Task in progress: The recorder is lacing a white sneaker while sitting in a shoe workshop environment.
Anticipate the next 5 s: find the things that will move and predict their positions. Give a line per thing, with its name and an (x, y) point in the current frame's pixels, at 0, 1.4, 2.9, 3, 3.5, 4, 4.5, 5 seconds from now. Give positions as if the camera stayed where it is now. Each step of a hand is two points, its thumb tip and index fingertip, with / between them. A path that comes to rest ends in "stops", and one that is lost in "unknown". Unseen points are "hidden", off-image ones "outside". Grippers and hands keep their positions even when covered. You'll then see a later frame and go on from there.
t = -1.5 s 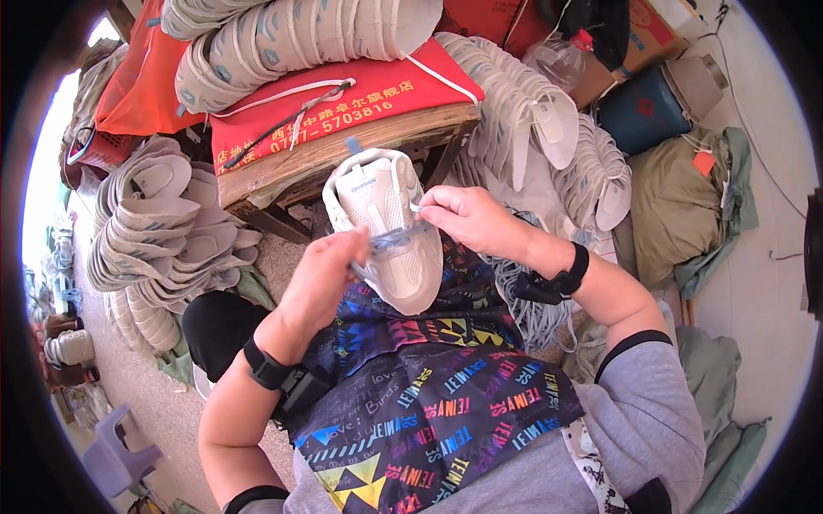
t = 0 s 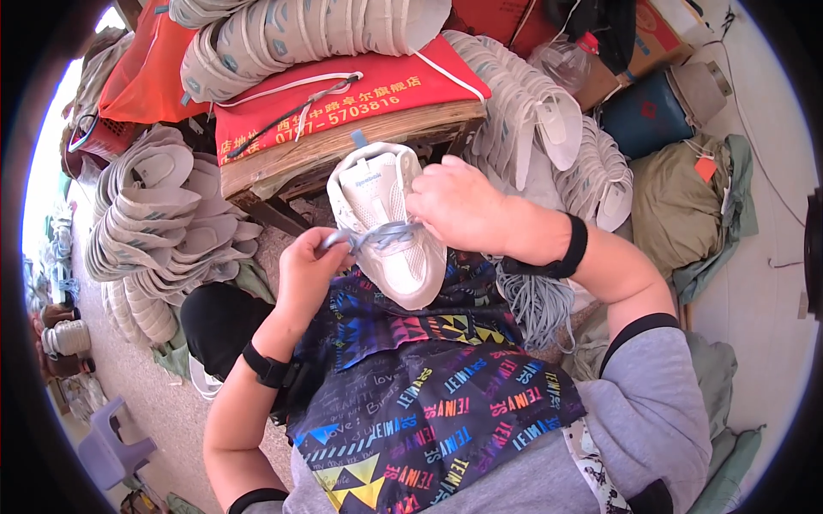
light blue shoelace: (383, 235) (382, 236) (376, 238) (377, 239) (377, 237) (386, 226) (387, 227) (401, 223)
left hand: (340, 241)/(341, 227) (348, 235)/(350, 244) (357, 233)/(366, 249) (361, 233)/(368, 249) (336, 218)/(334, 220) (371, 180)/(384, 181) (245, 203)/(250, 209) (377, 235)/(375, 222)
right hand: (422, 217)/(428, 214) (382, 220)/(395, 217) (378, 226)/(370, 220) (377, 226)/(369, 221) (391, 216)/(388, 207) (409, 116)/(401, 115) (539, 39)/(534, 46) (619, 30)/(608, 34)

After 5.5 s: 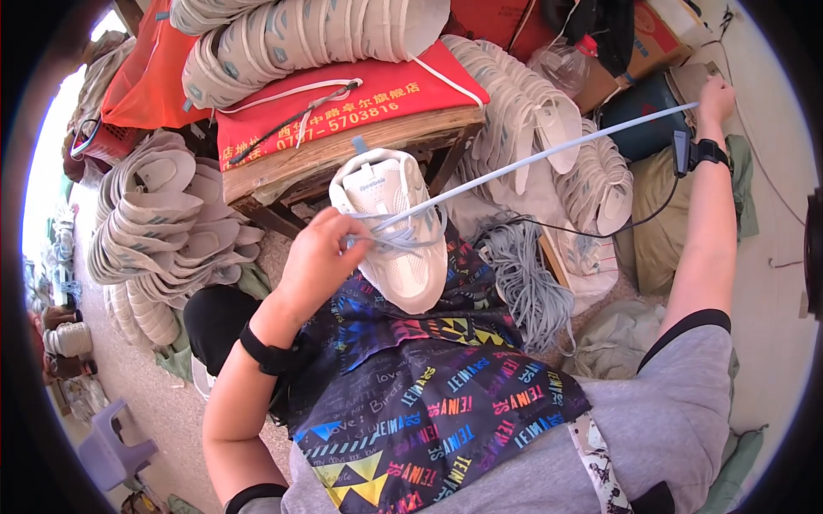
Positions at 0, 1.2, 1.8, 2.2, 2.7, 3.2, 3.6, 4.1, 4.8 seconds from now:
light blue shoelace: (396, 230) (382, 232) (379, 234) (383, 234) (389, 230) (398, 229) (400, 235) (390, 231) (388, 234)
left hand: (365, 245)/(361, 239) (224, 214)/(220, 212) (281, 245)/(278, 245) (255, 244)/(254, 250) (213, 246)/(222, 257) (128, 291)/(128, 283) (113, 296)/(121, 278) (337, 221)/(341, 217) (354, 237)/(349, 231)
right hand: (710, 71)/(705, 73) (412, 227)/(405, 218) (407, 223)/(407, 212) (405, 229)/(407, 216) (428, 203)/(428, 202) (552, 117)/(543, 117) (654, 126)/(649, 120) (428, 203)/(427, 205) (426, 217)/(423, 211)

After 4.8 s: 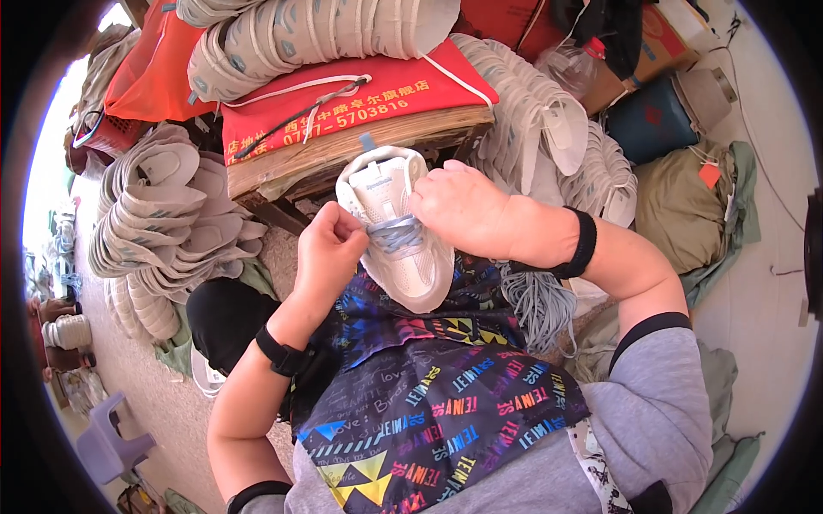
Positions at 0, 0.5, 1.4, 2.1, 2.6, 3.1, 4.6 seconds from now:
light blue shoelace: (393, 233) (397, 229) (380, 236) (371, 236) (393, 231) (400, 239) (395, 223)
left hand: (359, 234)/(354, 229) (357, 234)/(360, 214) (284, 192)/(305, 182) (318, 221)/(322, 208) (364, 231)/(361, 224) (370, 221)/(367, 218) (310, 198)/(308, 196)
right hand: (432, 216)/(430, 210) (428, 207)/(420, 192) (402, 202)/(401, 195) (387, 211)/(380, 196) (360, 168)/(360, 152) (403, 215)/(403, 208) (576, 118)/(583, 123)

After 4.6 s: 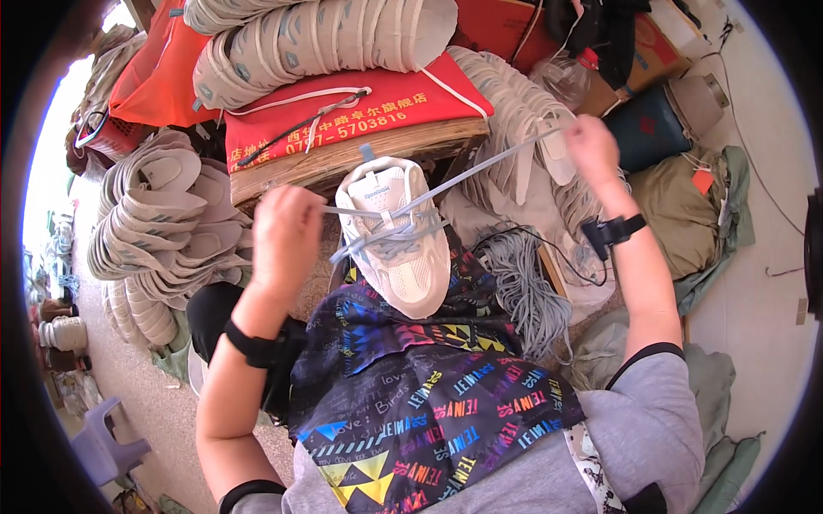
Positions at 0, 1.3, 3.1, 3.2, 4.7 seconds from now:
left hand: (311, 206)/(309, 204) (360, 244)/(351, 228) (354, 236)/(341, 219) (357, 237)/(343, 221) (365, 231)/(355, 220)
right hand: (568, 128)/(575, 133) (434, 187)/(438, 177) (400, 221)/(403, 218) stops

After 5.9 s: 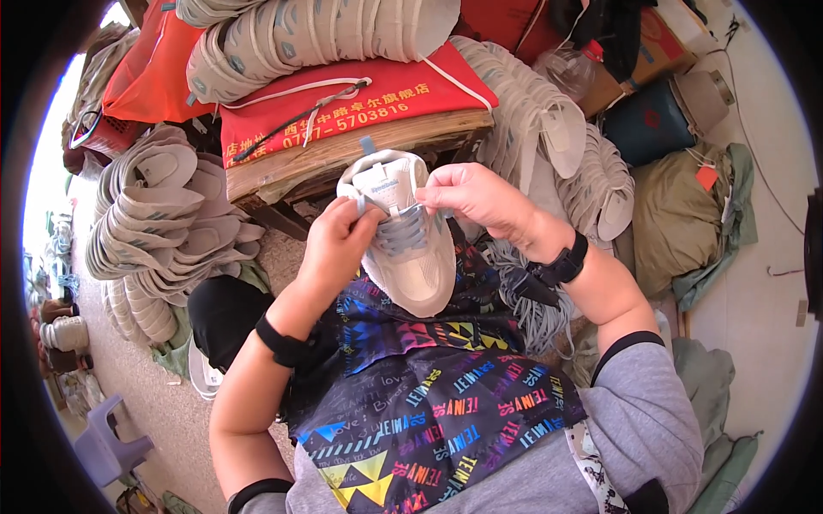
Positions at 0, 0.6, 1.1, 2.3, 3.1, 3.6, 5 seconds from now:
left hand: (379, 213)/(374, 222) (308, 221)/(315, 243) (310, 244)/(302, 253) (213, 225)/(207, 205) (356, 230)/(359, 241) (355, 226)/(356, 206) (331, 138)/(347, 138)
right hand: (414, 196)/(428, 211) (430, 186)/(436, 198) (430, 198)/(436, 202) (506, 151)/(503, 142) (423, 202)/(429, 200) (423, 198)/(413, 184) (354, 169)/(344, 163)

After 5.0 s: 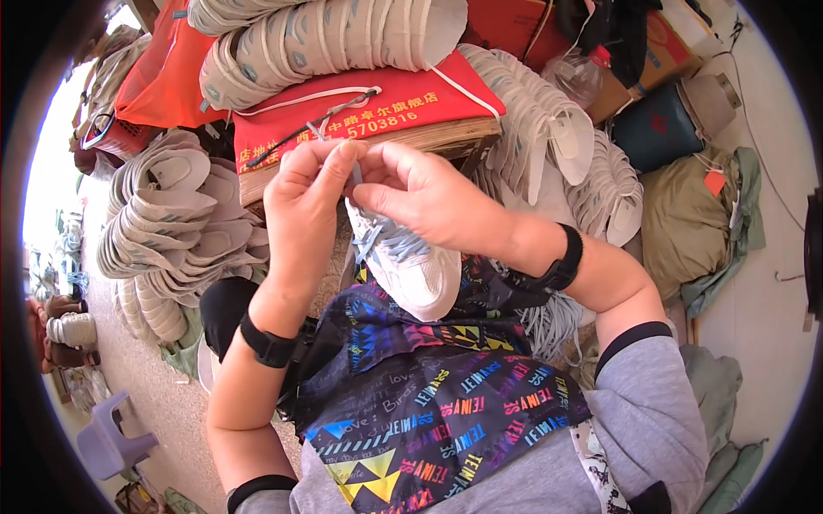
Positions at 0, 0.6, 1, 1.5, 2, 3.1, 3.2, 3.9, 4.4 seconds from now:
left hand: (340, 148)/(355, 148) (255, 208)/(262, 194) (334, 218)/(338, 216) (164, 212)/(167, 207) (331, 212)/(333, 210) (208, 216)/(215, 211) (186, 227)/(190, 220) (258, 207)/(264, 205) (335, 217)/(336, 220)
right hand: (361, 178)/(352, 172) (484, 131)/(478, 135) (441, 200)/(443, 198) (611, 71)/(606, 68) (432, 187)/(430, 192) (428, 212)/(425, 201) (433, 212)/(430, 201) (480, 153)/(472, 158) (538, 127)/(527, 123)

